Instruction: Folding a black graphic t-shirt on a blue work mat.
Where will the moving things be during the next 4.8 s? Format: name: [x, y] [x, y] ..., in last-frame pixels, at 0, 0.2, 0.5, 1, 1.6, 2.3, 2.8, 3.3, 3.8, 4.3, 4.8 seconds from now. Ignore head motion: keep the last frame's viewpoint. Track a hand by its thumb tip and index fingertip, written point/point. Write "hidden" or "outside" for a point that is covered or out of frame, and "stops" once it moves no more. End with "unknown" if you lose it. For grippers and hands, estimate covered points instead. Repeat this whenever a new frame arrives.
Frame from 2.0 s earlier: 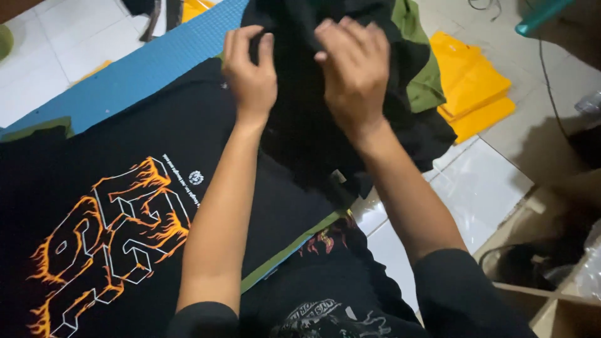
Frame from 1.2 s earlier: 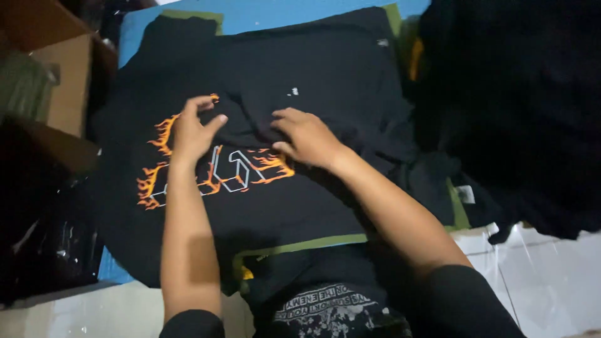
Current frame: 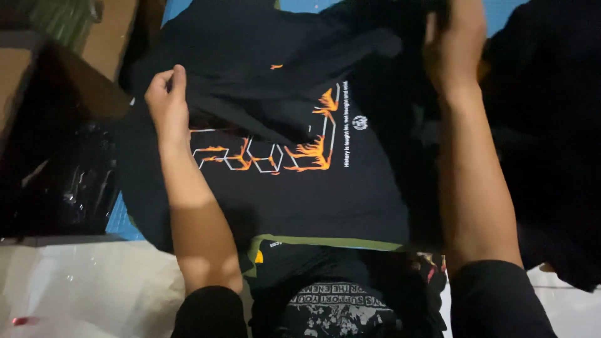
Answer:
black t-shirt: [315, 80] [295, 84] [296, 82] [322, 94] [284, 126] [285, 130] [233, 118] [216, 133] [220, 134] [255, 118] [259, 95]
left hand: [178, 66]/[183, 72] [187, 89]/[168, 77] [185, 102]/[185, 95] [202, 143]/[191, 136] [207, 184]/[202, 177] [222, 144]/[211, 142] [166, 147]/[164, 154] [116, 148]/[109, 153] [126, 46]/[121, 41] [150, 46]/[146, 58] [151, 47]/[148, 57]
right hand: [433, 9]/outside [379, 76]/[388, 35] [416, 75]/[418, 41] [399, 89]/[405, 40] [268, 113]/[271, 78] [307, 105]/[306, 83] [206, 19]/[208, 2] [148, 43]/[177, 37] [149, 55]/[182, 47] [225, 41]/[242, 33] outside

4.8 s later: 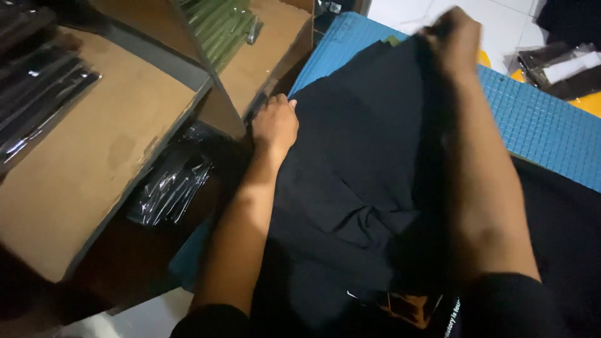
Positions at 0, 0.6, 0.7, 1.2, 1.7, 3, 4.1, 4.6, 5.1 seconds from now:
black t-shirt: [376, 192] [374, 188] [369, 187] [368, 181] [376, 194] [441, 288] [428, 321] [422, 310] [431, 337]
left hand: [293, 101]/[284, 106] [291, 99]/[285, 107] [290, 98]/[285, 107] [290, 94]/[285, 107] [290, 95]/[283, 105] outside/[379, 331] [216, 329]/[220, 311] [250, 329]/[232, 299] [202, 334]/[186, 327]
right hand: [419, 31]/[438, 26] [429, 14]/[435, 0] [415, 16]/[416, 7] [419, 39]/[426, 42] [455, 75]/[467, 63] outside outside outside outside

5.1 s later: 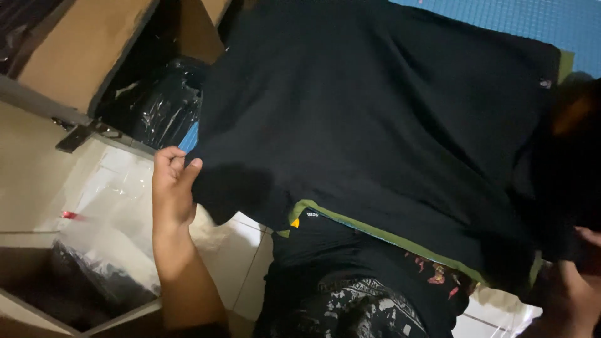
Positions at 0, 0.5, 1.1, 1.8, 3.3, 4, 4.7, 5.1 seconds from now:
black t-shirt: [371, 127] [360, 128] [355, 115] [370, 115] [387, 117] [375, 126] [372, 115] [379, 111]
left hand: [196, 161]/[182, 155] [225, 161]/[203, 161] [202, 100]/[194, 106] [226, 61]/[220, 76] [338, 17]/outside outside outside [338, 79]/[342, 42]
right hand: [558, 241]/[583, 232] [508, 201]/[508, 177] [366, 79]/[374, 59] [466, 44]/[493, 39] [533, 32]/[548, 36] [561, 33]/[566, 49] [549, 25]/outside [473, 127]/[486, 102]

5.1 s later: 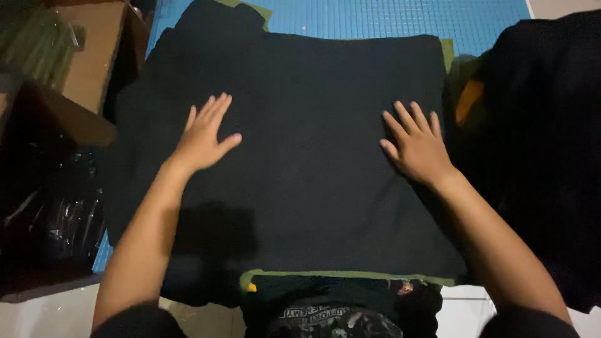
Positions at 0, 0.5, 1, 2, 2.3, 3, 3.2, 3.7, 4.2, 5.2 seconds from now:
black t-shirt: [291, 155] [291, 162] [290, 173] [256, 189] [254, 189] [260, 190] [260, 188] [262, 181] [279, 191] [300, 162]
left hand: [239, 136]/[231, 99] [149, 260]/[117, 256] [113, 274]/[116, 276] [122, 285]/[119, 293] [122, 287]/[109, 289] [158, 290]/[143, 272] [140, 302]/[119, 287] [139, 276]/[141, 275] [148, 252]/[129, 241] [276, 156]/[271, 126]
right hand: [382, 144]/[385, 116] [451, 263]/[460, 259] [465, 265]/[472, 251] [214, 272]/[206, 268] [212, 251]/[214, 252] [224, 243]/[200, 226] [216, 243]/[213, 241] [205, 301]/[196, 297] [240, 259]/[229, 238] [300, 190]/[294, 155]

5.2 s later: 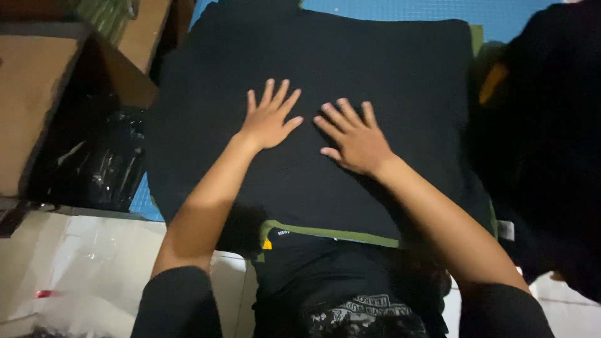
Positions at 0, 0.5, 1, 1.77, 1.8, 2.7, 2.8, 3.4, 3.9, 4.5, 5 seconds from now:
black t-shirt: [324, 122] [315, 117] [318, 116] [310, 114] [312, 113] [311, 71] stops
black t-shirt: [549, 146] [549, 146] [549, 146] [549, 146] [549, 146] [549, 146] [549, 146] [562, 117] [498, 141] [453, 153] [356, 159]
left hand: [301, 119]/[298, 92] [242, 69]/[219, 48] [322, 57]/[317, 33] [230, 32]/[204, 16] [230, 32]/[205, 16] [428, 140]/[444, 112] [451, 138]/[464, 107] [470, 124]/[472, 102] [469, 106]/[479, 99] [379, 90]/[378, 93] [223, 110]/[211, 99]
right hand: [321, 151]/[318, 119] [401, 77]/[420, 54] [324, 54]/[329, 32] [389, 67]/[401, 39] [377, 74]/[387, 46] [434, 228]/[446, 188] [461, 238]/[464, 209] outside [523, 127]/[531, 104] [533, 169]/[570, 131] [404, 174]/[408, 140]

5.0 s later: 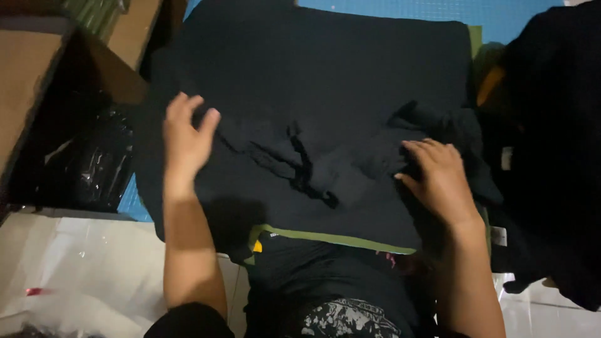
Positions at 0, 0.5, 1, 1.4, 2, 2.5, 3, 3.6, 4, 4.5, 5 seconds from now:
black t-shirt: [352, 160] [360, 170] [345, 168] [346, 164] [325, 146] [328, 151] [331, 170] [333, 159] [336, 170] [342, 176] [309, 156]
left hand: [213, 111]/[200, 100] [275, 181]/[280, 173] [173, 182]/[182, 159] [218, 166]/[215, 159] [202, 64]/[195, 85] [227, 114]/[223, 119] [146, 147]/[146, 148] [200, 130]/[186, 129] [190, 130]/[186, 137] [192, 131]/[188, 140] [155, 137]/[143, 142]
right hand: [399, 179]/[404, 145] [400, 194]/[410, 173] [386, 217]/[390, 176] [416, 168]/[412, 161] [374, 102]/[381, 65] [426, 120]/[432, 116] [467, 175]/[459, 174] [289, 60]/[290, 51] [284, 104]/[288, 90] [280, 94]/[281, 84] [217, 31]/[218, 18]

